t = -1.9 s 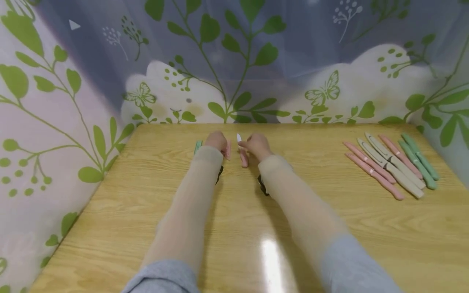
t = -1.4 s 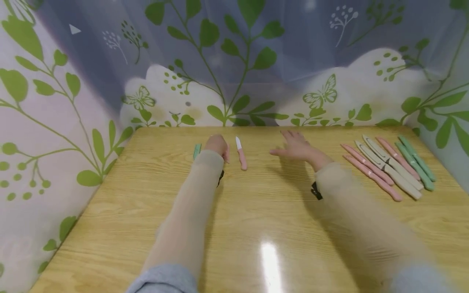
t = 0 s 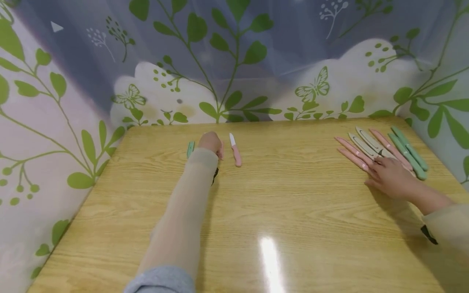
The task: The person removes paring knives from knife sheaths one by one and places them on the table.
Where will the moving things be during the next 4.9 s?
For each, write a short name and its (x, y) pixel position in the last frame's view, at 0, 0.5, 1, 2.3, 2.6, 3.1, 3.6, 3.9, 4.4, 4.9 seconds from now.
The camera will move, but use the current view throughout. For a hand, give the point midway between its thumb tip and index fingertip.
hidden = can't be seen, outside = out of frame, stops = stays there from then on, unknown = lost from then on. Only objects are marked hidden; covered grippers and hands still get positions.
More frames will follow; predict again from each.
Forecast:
pink paring knife: (369, 170) (365, 172) (363, 169) (281, 183) (279, 186) (281, 184) stops
pink knife sheath: (353, 158) (349, 162) (346, 159) (268, 174) stops
left hand: (220, 152) (221, 149) (221, 145) (265, 162) (269, 169) (273, 178) (268, 181) stops
right hand: (358, 173) (360, 172) (356, 168) (283, 176) stops

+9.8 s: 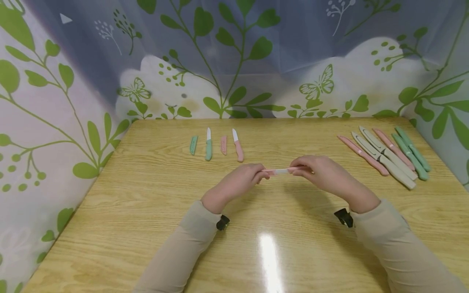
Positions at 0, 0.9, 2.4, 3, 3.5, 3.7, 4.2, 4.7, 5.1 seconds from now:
pink paring knife: (289, 171) (292, 169) (295, 169) (296, 169) (301, 166) (306, 161) (301, 150) (286, 140) (276, 141)
pink knife sheath: (266, 173) (265, 173) (263, 172) (263, 172) (261, 170) (259, 168) (259, 161) (258, 144) (255, 137)
left hand: (265, 175) (264, 175) (263, 175) (263, 174) (258, 173) (256, 172) (259, 162) (257, 145) (257, 137)
right hand: (289, 171) (290, 170) (294, 169) (295, 169) (298, 166) (302, 160) (297, 150) (282, 142) (272, 139)

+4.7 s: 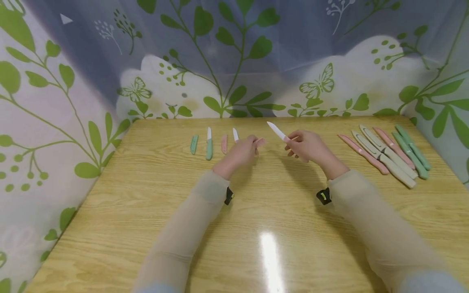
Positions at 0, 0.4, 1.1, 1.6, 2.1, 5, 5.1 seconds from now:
pink paring knife: (286, 139) (276, 139) (271, 142) stops
pink paring knife: (366, 155) (366, 155) (366, 155) (366, 155) (366, 155) (356, 146) (350, 146)
pink knife sheath: (350, 142) (350, 142) (350, 142) (350, 142) (350, 142) (341, 136) (333, 136)
right hand: (282, 141) (272, 139) (268, 144) (269, 144) (275, 138) (353, 149) (346, 148)

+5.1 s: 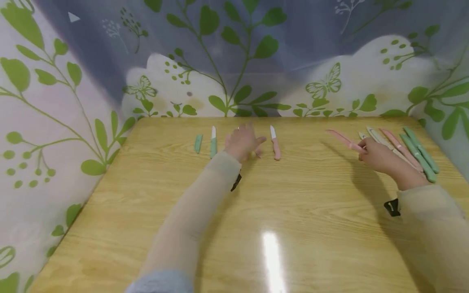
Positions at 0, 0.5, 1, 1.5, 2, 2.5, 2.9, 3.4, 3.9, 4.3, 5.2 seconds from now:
pink paring knife: (356, 147) (321, 153) (303, 168) (296, 173) stops
pink knife sheath: (339, 137) (303, 145) (284, 164) (277, 172) stops
left hand: (258, 131) (265, 143) (270, 153) (277, 161) (284, 171) (282, 178) (279, 178) stops
right hand: (352, 150) (316, 156) (301, 170) (294, 176) stops

